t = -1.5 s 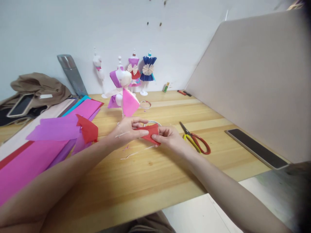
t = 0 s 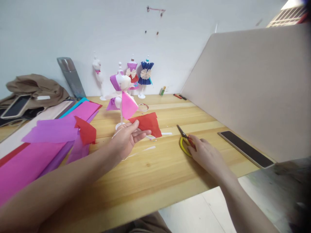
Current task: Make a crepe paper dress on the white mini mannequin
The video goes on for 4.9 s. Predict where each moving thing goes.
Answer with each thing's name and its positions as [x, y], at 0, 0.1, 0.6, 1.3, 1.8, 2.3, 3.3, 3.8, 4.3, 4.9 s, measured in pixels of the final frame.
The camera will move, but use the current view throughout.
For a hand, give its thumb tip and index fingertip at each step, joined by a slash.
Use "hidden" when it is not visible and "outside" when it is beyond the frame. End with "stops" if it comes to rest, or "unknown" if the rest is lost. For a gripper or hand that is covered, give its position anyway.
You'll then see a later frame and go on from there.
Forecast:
red crepe paper skirt piece: [148, 124] [147, 124] [149, 126] [139, 105] [101, 72] [110, 79] [107, 78] [119, 89] stops
red and yellow handled scissors: [186, 140] [186, 140] [186, 165] [163, 141] [128, 114] [132, 116] [149, 108] [135, 118] [138, 116] [135, 118]
left hand: [138, 122]/[137, 126] [137, 122]/[136, 126] [143, 124]/[138, 129] [130, 104]/[127, 113] [88, 72]/[92, 80] [98, 73]/[106, 84] [95, 72]/[99, 90] [108, 82]/[111, 96] stops
right hand: [188, 143]/[186, 138] [189, 142]/[187, 137] [181, 174]/[168, 148] [150, 142]/[151, 129] [121, 118]/[126, 100] [122, 120]/[131, 110] [139, 111]/[138, 107] [126, 121]/[128, 113] [128, 118]/[130, 112] [127, 120]/[128, 116]

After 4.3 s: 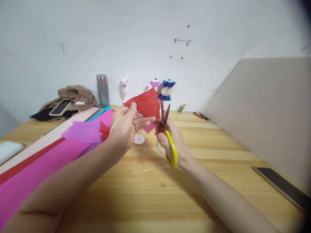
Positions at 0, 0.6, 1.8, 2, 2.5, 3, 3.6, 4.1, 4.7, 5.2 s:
red crepe paper skirt piece: [147, 104] [148, 105] [149, 105] [150, 105] [151, 106] [152, 110] [155, 113] stops
red and yellow handled scissors: [166, 132] [163, 133] [165, 133] [166, 132] [170, 129] [167, 132] [167, 132] [169, 131] [170, 131] [172, 128]
left hand: [138, 99]/[140, 108] [140, 99]/[139, 110] [141, 98]/[141, 110] [142, 96]/[140, 110] [147, 95]/[139, 112] [147, 99]/[141, 114] [149, 106]/[148, 117] [151, 109]/[149, 118] [152, 108]/[150, 120] [151, 105]/[145, 121]
right hand: [153, 132]/[153, 125] [151, 133]/[151, 129] [154, 131]/[154, 136] [158, 133]/[153, 133] [163, 128]/[154, 124] [163, 129]/[148, 128] [162, 129]/[148, 130] [167, 126]/[154, 132] [168, 125]/[159, 138] [168, 120]/[165, 142]

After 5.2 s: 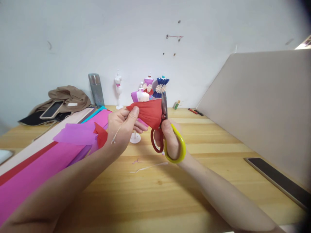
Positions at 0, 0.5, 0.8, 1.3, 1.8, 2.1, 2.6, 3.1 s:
red crepe paper skirt piece: [149, 112] [145, 108] [146, 108] [147, 109] [140, 104] [139, 103] [146, 108] [155, 122]
red and yellow handled scissors: [165, 126] [160, 129] [160, 130] [160, 128] [157, 132] [155, 134] [181, 119] [180, 118]
left hand: [143, 103]/[138, 120] [138, 99]/[136, 113] [140, 101]/[138, 114] [140, 102]/[139, 114] [134, 96]/[129, 112] [133, 95]/[128, 112] [140, 95]/[135, 109] [150, 111]/[152, 114]
right hand: [161, 119]/[160, 140] [155, 129]/[144, 128] [155, 128]/[147, 130] [154, 124]/[149, 131] [151, 129]/[144, 127] [144, 133]/[142, 130] [161, 125]/[164, 114] [158, 122]/[167, 115]

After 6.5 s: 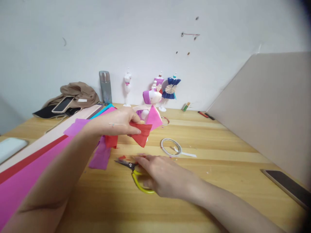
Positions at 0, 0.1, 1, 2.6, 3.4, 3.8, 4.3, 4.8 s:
red crepe paper skirt piece: [142, 133] [143, 133] [153, 130] [150, 122] stops
right hand: [145, 176]/[138, 170] [146, 163]/[150, 164] [155, 128]/[156, 133] [150, 114]/[155, 121] stops

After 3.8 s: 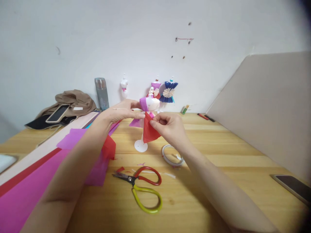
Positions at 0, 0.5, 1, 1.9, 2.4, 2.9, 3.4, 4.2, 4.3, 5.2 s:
left hand: [148, 117]/[152, 112] [150, 118]/[153, 112] [150, 119]/[151, 113] [146, 115]/[138, 116] [146, 115]/[138, 116] unknown
right hand: [151, 122]/[155, 128] [150, 121]/[153, 127] [150, 122]/[155, 128] [150, 121]/[155, 127] [149, 122]/[154, 127] [151, 121]/[155, 126] [150, 121]/[154, 126] [155, 128]/[153, 131] [151, 140]/[144, 137] [154, 137]/[159, 138]

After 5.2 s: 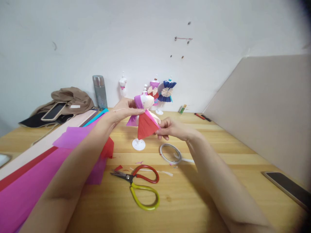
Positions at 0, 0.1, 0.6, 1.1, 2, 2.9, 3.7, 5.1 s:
left hand: [148, 112]/[147, 109] [148, 112]/[147, 109] [148, 113]/[148, 109] [148, 113]/[148, 110] [146, 113]/[147, 108] [143, 113]/[141, 107] [146, 136]/[143, 130] [137, 116]/[140, 128]
right hand: [153, 135]/[157, 137] [154, 135]/[157, 137] [158, 143]/[167, 148] [156, 134]/[162, 139] [143, 111]/[142, 108] [142, 109]/[141, 108] [142, 109]/[140, 108] [142, 108]/[143, 111]

